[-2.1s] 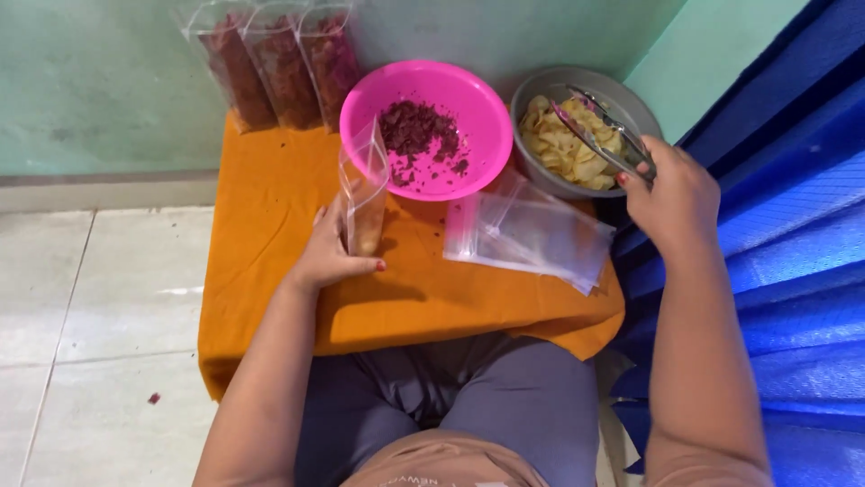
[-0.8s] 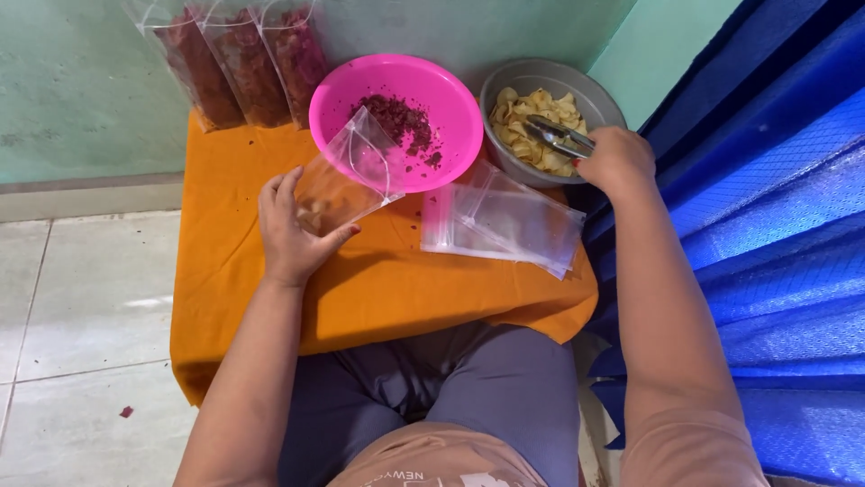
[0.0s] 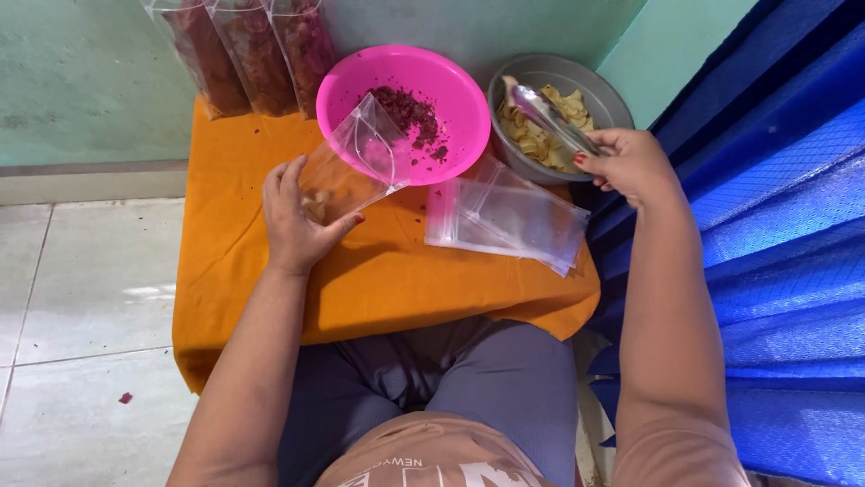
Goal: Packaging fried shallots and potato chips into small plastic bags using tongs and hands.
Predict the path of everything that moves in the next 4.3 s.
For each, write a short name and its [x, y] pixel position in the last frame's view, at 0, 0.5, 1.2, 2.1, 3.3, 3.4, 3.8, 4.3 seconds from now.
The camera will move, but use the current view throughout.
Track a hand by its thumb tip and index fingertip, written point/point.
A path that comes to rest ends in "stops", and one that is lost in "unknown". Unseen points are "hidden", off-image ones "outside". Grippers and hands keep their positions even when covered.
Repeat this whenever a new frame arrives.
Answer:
metal tongs: [557, 124] [437, 147] [600, 143] [590, 148] [541, 135] [504, 142] [449, 144] [488, 140]
clear zip bag for potato chips: [354, 162] [342, 157] [339, 149] [334, 149] [348, 159] [347, 158] [342, 156] [339, 158]
small yellow potato chip: hidden hidden hidden hidden [460, 86] [416, 97] [374, 123] [320, 197]
left hand: [366, 216]/[304, 156] [361, 212]/[298, 156] [349, 203]/[304, 158] [354, 209]/[306, 156] [360, 217]/[315, 159] [361, 218]/[314, 159] [358, 214]/[311, 157] [354, 211]/[304, 155]
right hand: [581, 162]/[590, 133] [469, 193]/[467, 155] [637, 175]/[634, 145] [619, 142]/[624, 168] [564, 186]/[574, 140] [535, 188]/[539, 143] [482, 192]/[481, 156] [528, 193]/[527, 140]

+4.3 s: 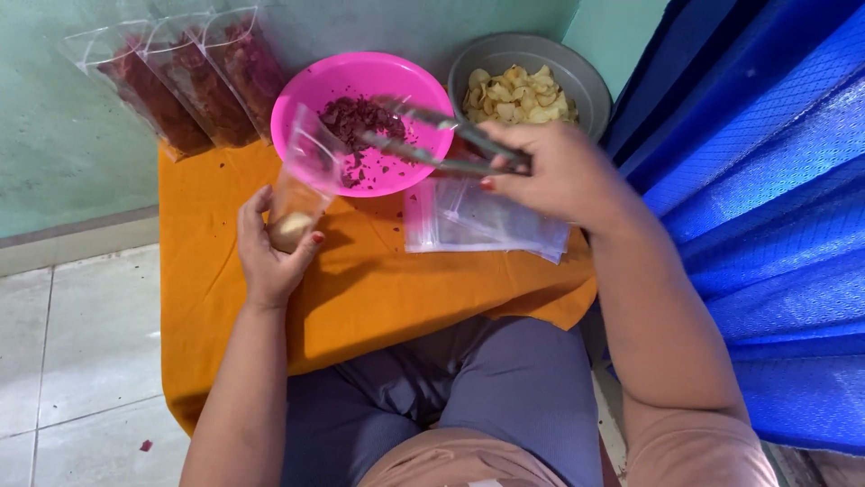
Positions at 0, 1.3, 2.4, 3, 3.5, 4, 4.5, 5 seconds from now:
metal tongs: [446, 142] [597, 136] [446, 156] [445, 140] [459, 186] [443, 195] stops
clear zip bag for potato chips: [305, 183] [304, 180] [327, 185] [283, 183] [290, 201] [303, 210] [307, 194] [324, 199]
clump of yellow potato chips: hidden [539, 129] [344, 143] [311, 237] [324, 241] [332, 254] hidden hidden
left hand: [329, 234]/[271, 185] [332, 236]/[298, 188] [349, 243]/[292, 184] [316, 245]/[297, 188] [336, 265]/[298, 186] [333, 299]/[333, 217] [379, 240]/[302, 213] [384, 242]/[282, 201]
right hand: [495, 190]/[487, 135] [630, 164]/[622, 140] [495, 193]/[485, 140] [473, 196]/[482, 141] [462, 216]/[483, 182] [452, 224]/[466, 190] stops

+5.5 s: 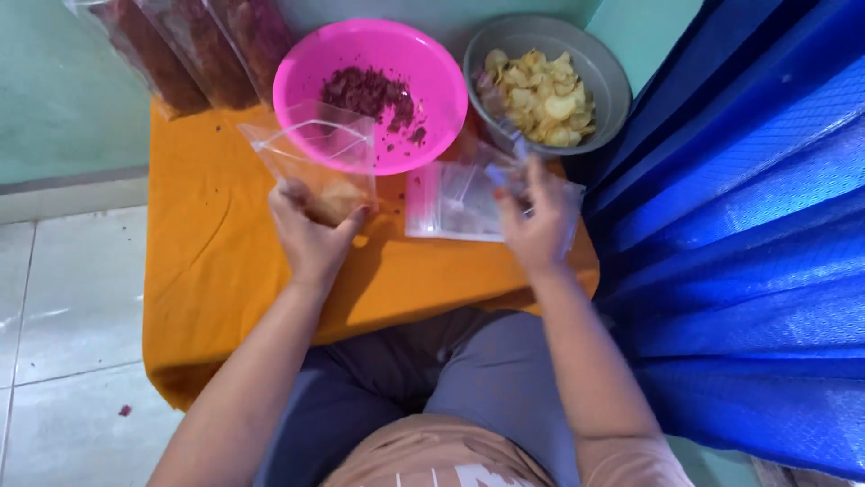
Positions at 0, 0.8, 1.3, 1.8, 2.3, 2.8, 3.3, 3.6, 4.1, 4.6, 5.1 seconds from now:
metal tongs: [507, 139] [567, 131] [571, 130] [568, 130] [565, 115] [465, 133] [480, 125] [524, 102] [534, 120] [541, 127] [577, 99]
clear zip bag for potato chips: [324, 165] [333, 155] [337, 146] [313, 150] [350, 142] [358, 152] [341, 153] [338, 151] [338, 156] [343, 147] [350, 139]
yellow potato chip: hidden hidden hidden hidden [520, 69] [386, 96] [334, 194] hidden hidden hidden hidden
left hand: [368, 210]/[302, 186] [366, 208]/[305, 171] [344, 207]/[274, 155] [369, 205]/[265, 159] [362, 211]/[300, 152] [362, 219]/[307, 155] [360, 214]/[279, 159] [356, 209]/[288, 160] [373, 215]/[298, 157] [368, 213]/[295, 156] [347, 214]/[298, 158]
right hand: [497, 189]/[527, 156] [594, 158]/[596, 141] [588, 165]/[603, 133] [588, 162]/[597, 135] [589, 157]/[598, 128] [510, 186]/[511, 142] [520, 181]/[523, 129] [555, 163]/[560, 118] [557, 180]/[571, 134] [562, 184]/[579, 139] [593, 154]/[620, 111]

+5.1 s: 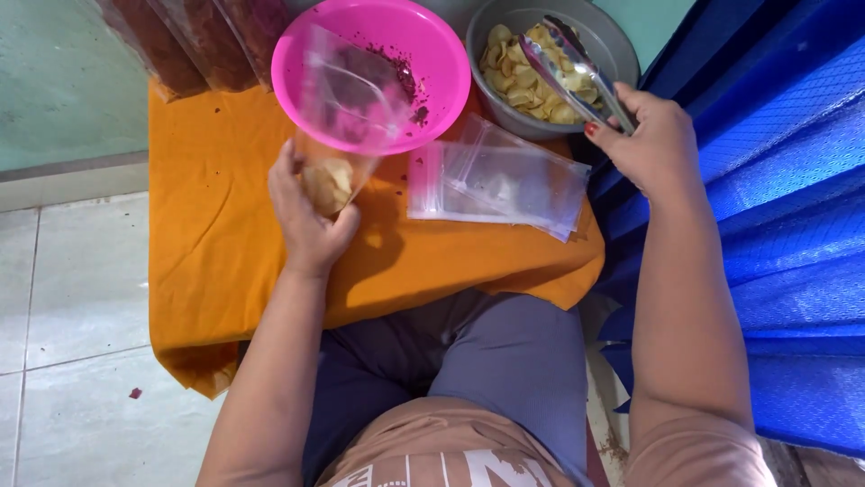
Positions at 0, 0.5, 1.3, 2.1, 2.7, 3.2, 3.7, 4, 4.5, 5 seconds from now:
metal tongs: [577, 76] [573, 79] [580, 93] [569, 106] [583, 100] [589, 90] [523, 110] [481, 129] [481, 128] [461, 168]
clear zip bag for potato chips: [345, 122] [366, 126] [366, 129] [367, 131] [367, 131] [364, 131] [368, 135] [367, 137] [362, 141] [305, 149]
yellow potato chip: hidden hidden hidden hidden hidden hidden [432, 53] [396, 107] [356, 180] hidden
left hand: [344, 199]/[292, 142] [369, 205]/[311, 140] [373, 206]/[311, 144] [372, 205]/[313, 146] [372, 206]/[316, 145] [371, 207]/[315, 145] [366, 203]/[309, 149] [372, 202]/[308, 150] [370, 206]/[303, 153] [352, 214]/[284, 169]
right hand: [594, 133]/[621, 87] [615, 119]/[619, 77] [607, 129]/[603, 107] [614, 143]/[614, 132] [610, 137]/[608, 111] [606, 130]/[616, 106] [571, 157]/[558, 113] [530, 179]/[526, 136] [523, 184]/[522, 135] [485, 221]/[495, 179]

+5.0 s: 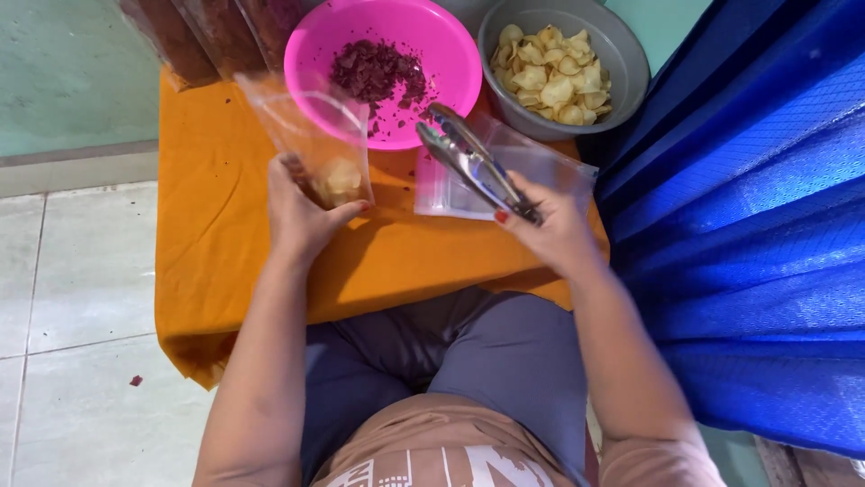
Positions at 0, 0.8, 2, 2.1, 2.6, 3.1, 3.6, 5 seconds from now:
metal tongs: [476, 165] [414, 133] [410, 149] [410, 146] [406, 153] [415, 124] [614, 79] [540, 71]
clear zip bag for potato chips: [320, 139] [350, 151] [349, 153] [341, 145] [338, 158] [338, 132] [311, 99] [311, 103]
left hand: [364, 206]/[299, 159] [334, 197]/[336, 196] [326, 182]/[332, 185] [322, 181]/[329, 182] [389, 217]/[287, 153] [365, 202]/[294, 138] [312, 168]/[250, 113] [313, 167]/[252, 115]
right hand: [498, 220]/[509, 178] [392, 182]/[394, 171] [401, 186]/[407, 177] [402, 190]/[405, 182] [414, 186]/[399, 187] [423, 182]/[421, 164] [637, 115]/[644, 102] [558, 114]/[567, 77]

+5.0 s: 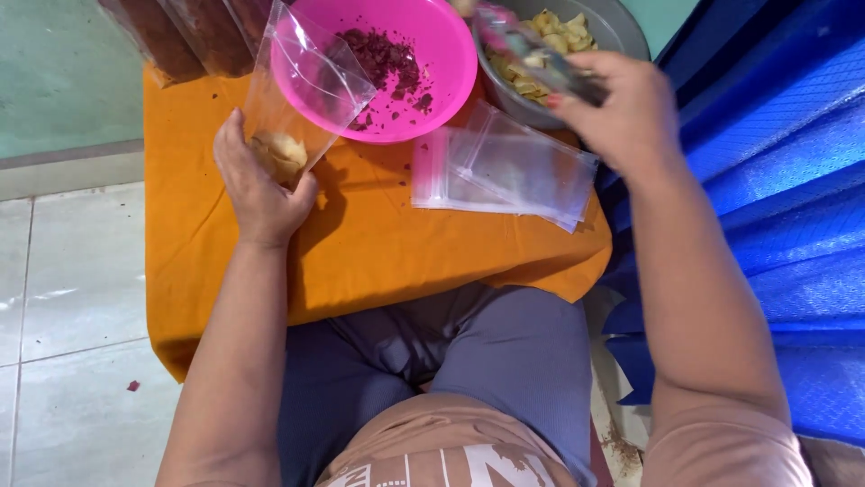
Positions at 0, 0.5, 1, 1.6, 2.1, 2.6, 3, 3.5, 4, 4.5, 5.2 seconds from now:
metal tongs: [538, 57] [411, 85] [511, 43] [555, 45] [565, 78] [564, 81] [568, 84] [566, 85] [567, 77] [436, 69] [448, 74]
clear zip bag for potato chips: [300, 97] [298, 104] [260, 99] [262, 90] [278, 94] [278, 93] [276, 91] [280, 91] [288, 95] [289, 97] [255, 107]
yellow potato chip: [464, 7] [304, 140] hidden hidden hidden hidden hidden hidden hidden hidden hidden
yellow potato chip: hidden hidden hidden hidden hidden hidden hidden hidden [506, 39] [328, 13] hidden
left hand: [306, 164]/[239, 111] [302, 169]/[236, 117] [307, 171]/[220, 118] [296, 172]/[216, 113] [310, 178]/[236, 114] [309, 177]/[235, 113] [309, 177]/[234, 113] [309, 176]/[236, 114] [312, 177]/[235, 112] [311, 179]/[233, 116] [306, 175]/[220, 116]
right hand: [557, 101]/[566, 62] [452, 124]/[441, 88] [531, 102]/[548, 42] [577, 93]/[602, 39] [624, 98]/[622, 89] [612, 96]/[610, 95] [618, 102]/[611, 87] [613, 108]/[604, 91] [591, 114]/[594, 85] [478, 125]/[466, 81] [485, 138]/[479, 89]

